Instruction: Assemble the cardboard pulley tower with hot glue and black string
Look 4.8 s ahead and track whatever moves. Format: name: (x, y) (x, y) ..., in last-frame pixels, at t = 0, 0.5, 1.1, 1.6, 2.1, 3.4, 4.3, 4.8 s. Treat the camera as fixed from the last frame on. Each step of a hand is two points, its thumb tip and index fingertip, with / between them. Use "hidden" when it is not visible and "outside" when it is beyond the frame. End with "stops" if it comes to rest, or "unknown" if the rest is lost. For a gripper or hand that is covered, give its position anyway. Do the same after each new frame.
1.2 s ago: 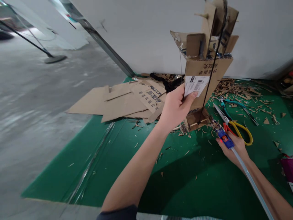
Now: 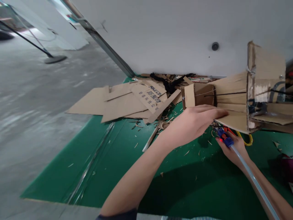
cardboard pulley tower: (245, 98) (240, 96) (235, 98) (235, 98) (234, 97) (229, 94) (226, 91) (225, 89)
blue hot glue gun: (225, 137) (227, 139) (228, 139) (228, 138) (228, 139) (228, 142) (229, 143) (229, 144)
left hand: (212, 117)/(228, 116) (213, 116)/(223, 112) (214, 116)/(211, 120) (215, 117)/(210, 122) (214, 116)/(205, 123) (209, 112)/(207, 117) (208, 109)/(208, 113) (207, 107)/(203, 114)
right hand: (218, 138)/(220, 139) (219, 139)/(220, 136) (219, 140)/(221, 140) (219, 139)/(222, 142) (219, 140)/(224, 143) (220, 143)/(224, 145) (220, 144)/(224, 147) (221, 145)/(225, 148)

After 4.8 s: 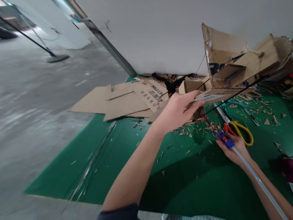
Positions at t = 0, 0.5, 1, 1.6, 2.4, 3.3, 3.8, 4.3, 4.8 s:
cardboard pulley tower: (219, 83) (212, 82) (206, 82) (201, 79) (199, 79) (201, 79) (202, 79) (203, 80) (200, 78)
blue hot glue gun: (226, 140) (230, 140) (238, 130) stops
right hand: (217, 140)/(222, 143) (220, 141)/(222, 141) (229, 133)/(226, 137) (229, 134)/(226, 139) (230, 138)/(227, 144) (230, 134)/(227, 139) (229, 133)/(226, 138) (228, 134)/(225, 140) (230, 136)/(227, 142)

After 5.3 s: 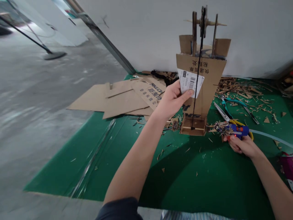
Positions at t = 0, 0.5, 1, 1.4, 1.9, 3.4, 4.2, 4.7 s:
cardboard pulley tower: (200, 78) (204, 79) (207, 80) (206, 80) (204, 79) (201, 78) (205, 80) (204, 79)
right hand: (228, 135)/(225, 141) (228, 133)/(226, 139) (226, 131)/(227, 138) (226, 132)/(228, 139) (226, 134)/(229, 141) (227, 138)/(230, 144) (225, 134)/(229, 141) (226, 134)/(229, 141)

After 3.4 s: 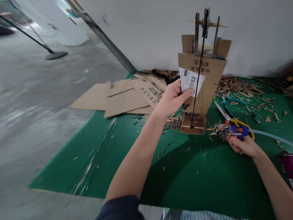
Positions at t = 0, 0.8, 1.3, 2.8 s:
cardboard pulley tower: (201, 77) (205, 79) (204, 78) (218, 83)
left hand: (194, 91)/(198, 80) (196, 93)/(201, 83) (196, 93)/(201, 83) (211, 100)/(215, 97)

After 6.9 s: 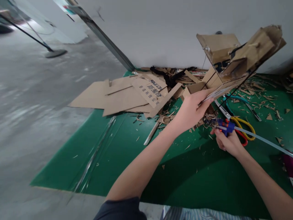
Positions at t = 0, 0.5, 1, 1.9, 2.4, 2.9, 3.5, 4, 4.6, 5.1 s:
cardboard pulley tower: (224, 76) (231, 83) (230, 83) (226, 81) (228, 82) (228, 82) (227, 81) (225, 79) (219, 77) (218, 76)
blue hot glue gun: (224, 126) (224, 125) (224, 125) (225, 127) (224, 126) (223, 125) (224, 127) (225, 129) (226, 133) (229, 134)
left hand: (213, 99)/(218, 98) (215, 103)/(216, 103) (215, 102)/(218, 100) (214, 99)/(218, 93) (215, 101)/(220, 96) (214, 101)/(217, 99) (215, 100)/(218, 95) (214, 98)/(216, 93) (213, 95)/(214, 87) (210, 95)/(213, 88)
right hand: (214, 130)/(213, 135) (214, 126)/(214, 132) (214, 127)/(215, 134) (216, 131)/(216, 136) (214, 129)/(214, 134) (215, 127)/(214, 134) (215, 130)/(214, 137) (215, 132)/(215, 138) (216, 137)/(217, 143) (216, 137)/(214, 142)

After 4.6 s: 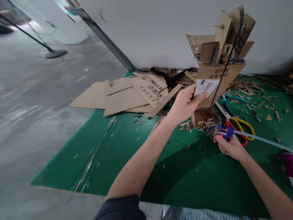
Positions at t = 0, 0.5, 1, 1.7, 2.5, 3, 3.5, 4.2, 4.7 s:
cardboard pulley tower: (216, 75) (215, 75) (217, 74) (188, 72) (192, 81) (192, 76) (191, 80) (191, 78) (187, 73)
blue hot glue gun: (224, 131) (226, 132) (227, 125) (228, 116) (250, 94) (266, 75) (270, 88) (241, 115) (211, 133)
left hand: (210, 93)/(212, 85) (207, 93)/(210, 87) (207, 94)/(209, 92) (190, 82)/(190, 77) (186, 89)/(190, 83) (184, 86)/(187, 82) (186, 86)/(185, 79) (200, 112)/(197, 109) (199, 110)/(195, 110)

